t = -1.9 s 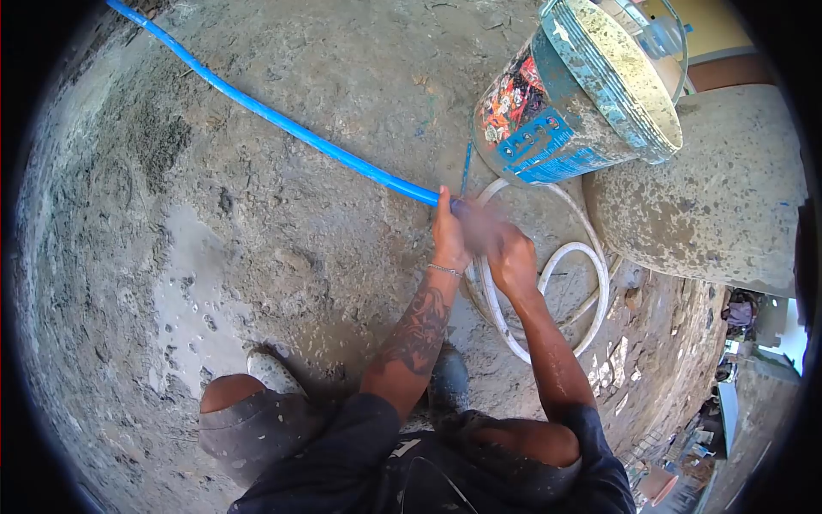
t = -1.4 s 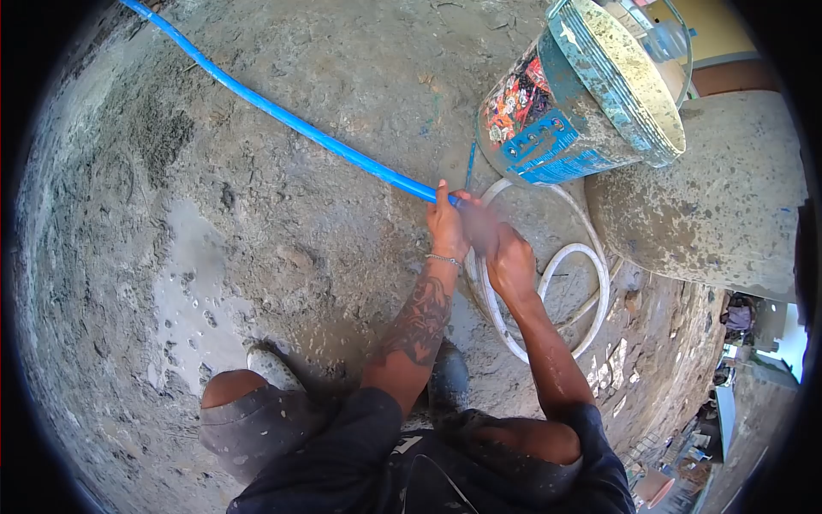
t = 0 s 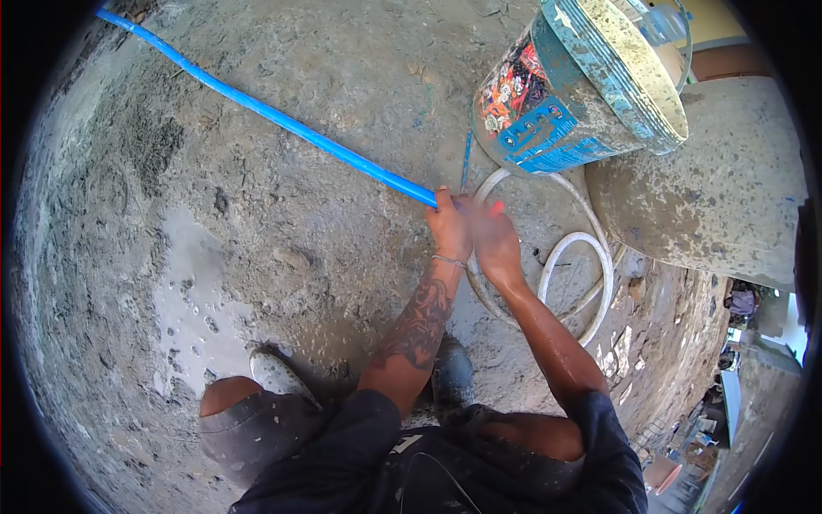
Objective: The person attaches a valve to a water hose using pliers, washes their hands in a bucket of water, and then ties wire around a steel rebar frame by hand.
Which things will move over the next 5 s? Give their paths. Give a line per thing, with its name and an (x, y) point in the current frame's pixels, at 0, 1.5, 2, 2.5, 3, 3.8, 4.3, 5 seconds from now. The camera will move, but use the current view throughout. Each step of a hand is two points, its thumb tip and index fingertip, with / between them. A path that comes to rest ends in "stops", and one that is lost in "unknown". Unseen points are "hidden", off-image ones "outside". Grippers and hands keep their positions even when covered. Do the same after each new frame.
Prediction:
blue water hose: (285, 121) (273, 111) (274, 110) (265, 105) (249, 97) (264, 103) (266, 107) (271, 106)
valve with red handle: (492, 212) (475, 223) (475, 224) (474, 225) (485, 237) (477, 240) (472, 238) (478, 243)
left hand: (442, 186)/(452, 199) (415, 178)/(431, 191) (417, 175)/(432, 190) (447, 188)/(456, 204) (451, 196)/(460, 206) (425, 192)/(459, 195) (394, 207)/(424, 214) (445, 194)/(451, 207)
right hand: (474, 219)/(484, 225) (478, 232)/(486, 222) (464, 225)/(475, 218) (470, 229)/(483, 224) (495, 216)/(491, 229) (480, 260)/(491, 224) (474, 253)/(486, 219) (474, 249)/(483, 225)

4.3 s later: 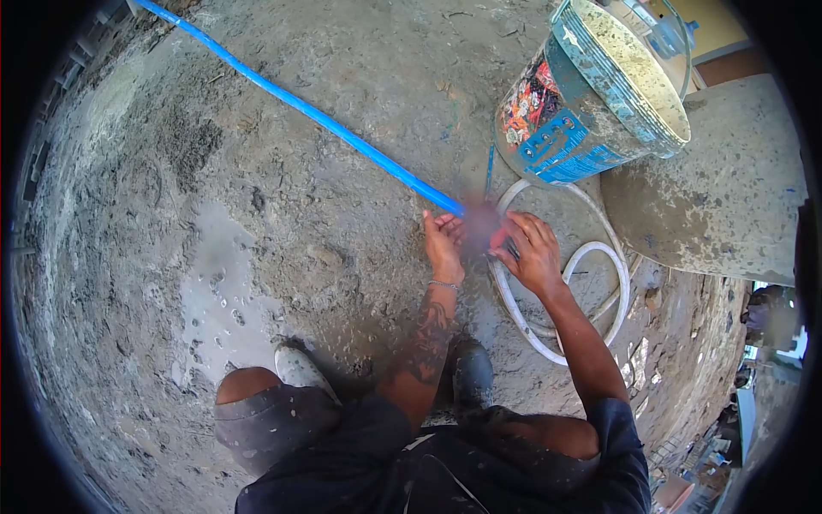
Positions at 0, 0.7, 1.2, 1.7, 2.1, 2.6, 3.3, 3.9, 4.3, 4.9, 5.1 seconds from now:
blue water hose: (311, 112) (313, 112) (311, 111) (310, 111) (308, 110) (234, 65) (259, 83) (300, 102) (307, 107) (319, 109) (309, 105)
valve with red handle: (496, 238) (500, 244) (499, 243) (498, 242) (494, 239) (490, 234) (498, 237) (491, 241) (491, 240) (496, 225) (503, 202)
coiled white hose: (572, 263) (573, 263) (572, 263) (572, 263) (566, 278) (588, 269) (574, 276) (574, 262) (572, 263) (585, 258) (582, 260)
left hand: (423, 210)/(451, 218) (471, 198)/(476, 210) (460, 200)/(477, 212) (463, 196)/(478, 210) (460, 195)/(476, 210) (458, 199)/(470, 214) (443, 238)/(459, 246) (436, 203)/(456, 215) (430, 208)/(450, 218) (444, 197)/(461, 209) (453, 190)/(464, 194)
right hand: (497, 252)/(508, 220) (497, 249)/(505, 226) (495, 236)/(506, 244) (490, 249)/(504, 239) (512, 245)/(505, 236) (502, 227)/(496, 258) (485, 237)/(480, 247) (476, 244)/(483, 254) (477, 242)/(481, 255) (493, 219)/(487, 231) (506, 197)/(500, 210)

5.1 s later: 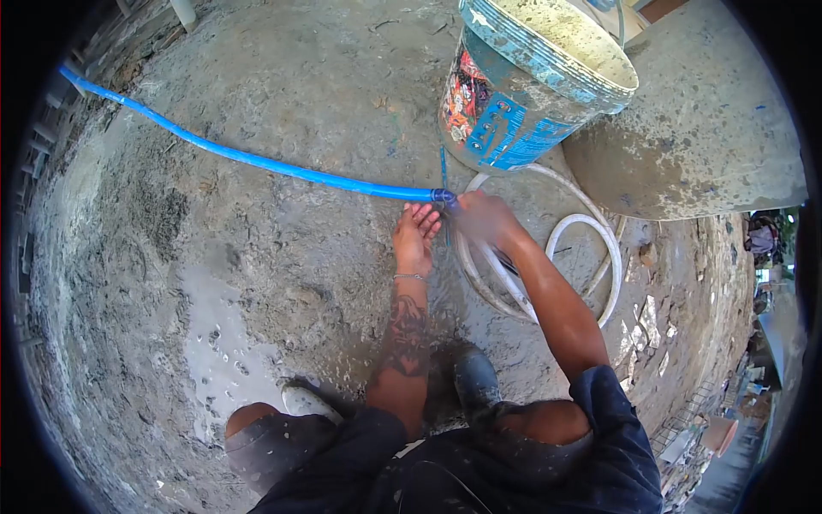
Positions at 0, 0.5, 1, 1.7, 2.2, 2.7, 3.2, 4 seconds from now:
blue water hose: (250, 159) (243, 159) (241, 158) (230, 155) (233, 159) stops
valve with red handle: (460, 203) hidden hidden (463, 216) (463, 219) (463, 219) (461, 224) (459, 225)
left hand: (407, 204)/(421, 204) (421, 185)/(436, 190) (408, 192)/(425, 193) (388, 188)/(410, 199) (406, 184)/(421, 203) (403, 202)/(425, 206) (405, 216)/(424, 210) (407, 221)/(426, 218)
right hand: (460, 197)/(459, 211) (463, 192)/(465, 210) (459, 204)/(460, 221) (454, 215)/(462, 232) (452, 218)/(454, 231) (451, 220)/(453, 232) (447, 226)/(453, 237) (446, 226)/(454, 238)

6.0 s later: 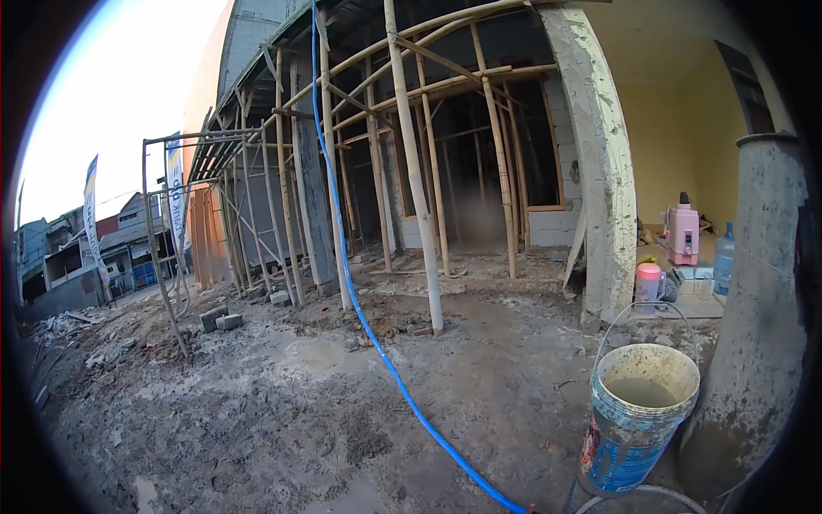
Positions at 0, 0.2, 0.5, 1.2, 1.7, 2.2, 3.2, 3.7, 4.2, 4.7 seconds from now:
blue water hose: hidden (378, 348) (393, 370) (442, 429) (440, 429) (443, 433) (443, 434) (443, 436) stops
coiled white hose: hidden (642, 490) outside outside outside outside outside outside stops

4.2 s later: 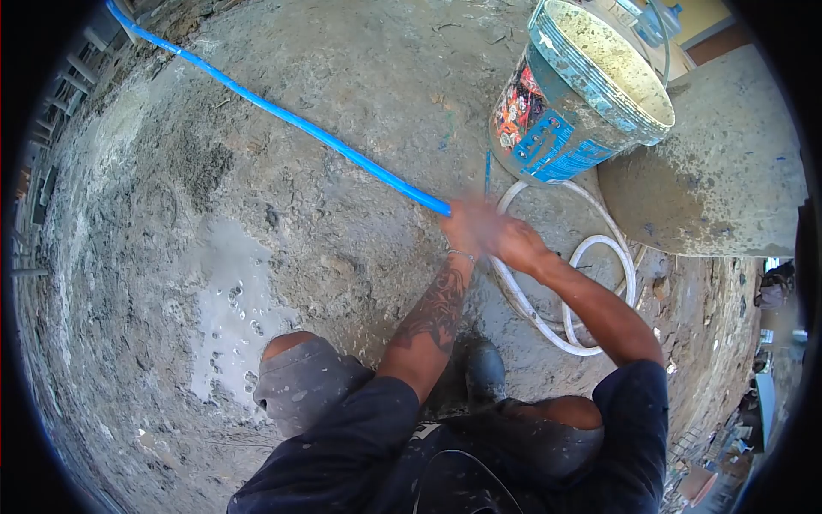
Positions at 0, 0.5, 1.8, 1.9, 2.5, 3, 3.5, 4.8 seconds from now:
blue water hose: (293, 120) (293, 120) (308, 142) (309, 142) (304, 140) (301, 137) (296, 135) (297, 114)
valve with red handle: hidden hidden (481, 223) (481, 222) (482, 222) (482, 225) (484, 225) (457, 261)
left hand: (458, 195)/(468, 206) (454, 182)/(471, 195) (451, 207)/(461, 206) (450, 206)/(459, 205) (451, 216)/(463, 211) (443, 208)/(455, 204) (447, 212)/(459, 208) (420, 232)/(425, 238)
right hand: (489, 241)/(490, 225) (498, 220)/(504, 214) (482, 222)/(485, 234) (481, 222)/(484, 234) (481, 224)/(485, 236) (478, 230)/(485, 234) (479, 230)/(483, 236) (490, 240)/(492, 255)

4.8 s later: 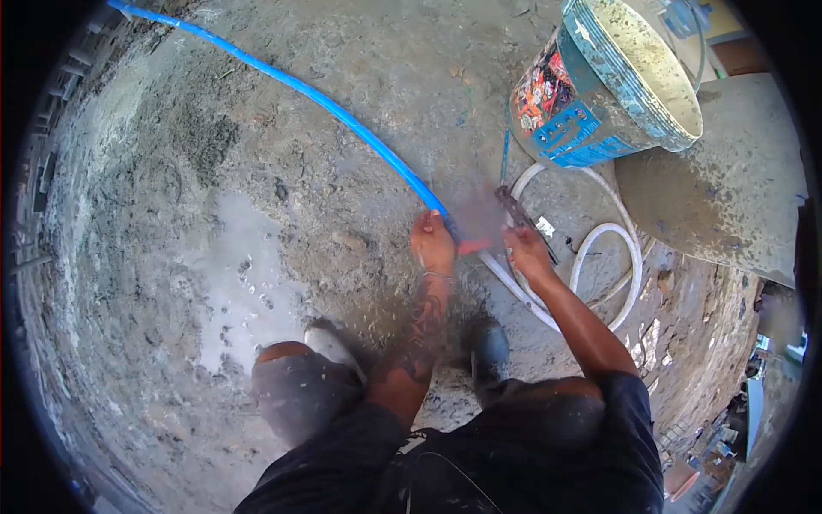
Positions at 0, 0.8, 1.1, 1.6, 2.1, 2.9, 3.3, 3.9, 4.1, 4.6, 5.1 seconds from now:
blue water hose: (308, 91) (273, 30) (273, 30) (295, 27) (311, 23) (334, 16) (368, 14) (356, 10) (359, 9) (375, 21) (372, 44)
valve with red handle: (471, 245) (452, 265) (437, 270) (537, 143) (510, 131) (502, 136) (530, 142) (528, 159) (528, 153) (519, 161) (508, 162)
coiled white hose: (581, 254) (582, 263) (582, 263) (587, 238) (582, 246) (582, 242) (581, 250) (579, 254) (579, 252) (579, 246) (580, 244)
left hand: (435, 211)/(439, 217) (374, 344)/(368, 339) (326, 342)/(321, 336) (290, 366)/(290, 358) (310, 306)/(311, 304) (408, 174)/(403, 180) (456, 115)/(450, 122) (424, 218)/(418, 223) (427, 193)/(421, 199) (477, 142)/(473, 156) (486, 158)/(481, 173)
right hand: (505, 226)/(505, 239) (450, 327)/(478, 330) (429, 268)/(433, 277) (529, 142)/(529, 150) (513, 123)/(519, 131) (498, 132)/(504, 146) (519, 147)/(532, 155) (523, 150)/(524, 168) (522, 151)/(524, 165) (510, 168)/(520, 180) (496, 175)/(529, 163)

